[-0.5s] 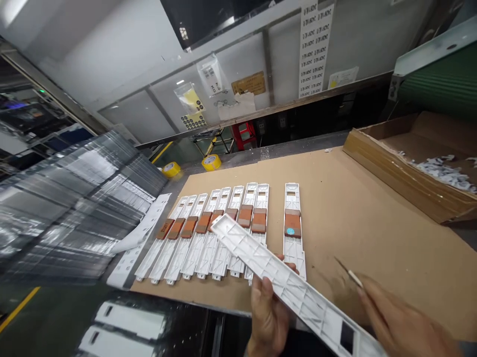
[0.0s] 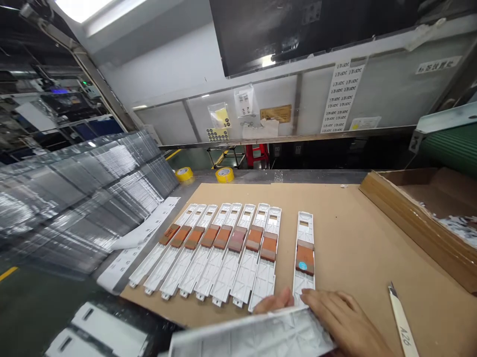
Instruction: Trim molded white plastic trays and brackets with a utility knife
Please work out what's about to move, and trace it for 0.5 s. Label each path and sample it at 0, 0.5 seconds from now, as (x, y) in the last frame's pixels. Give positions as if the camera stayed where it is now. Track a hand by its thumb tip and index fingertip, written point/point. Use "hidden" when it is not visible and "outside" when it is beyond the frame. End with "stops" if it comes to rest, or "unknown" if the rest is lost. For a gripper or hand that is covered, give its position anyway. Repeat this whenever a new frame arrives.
long white plastic tray: (255, 335) (276, 278)
right hand: (329, 328)/(301, 298) (301, 263)/(298, 231)

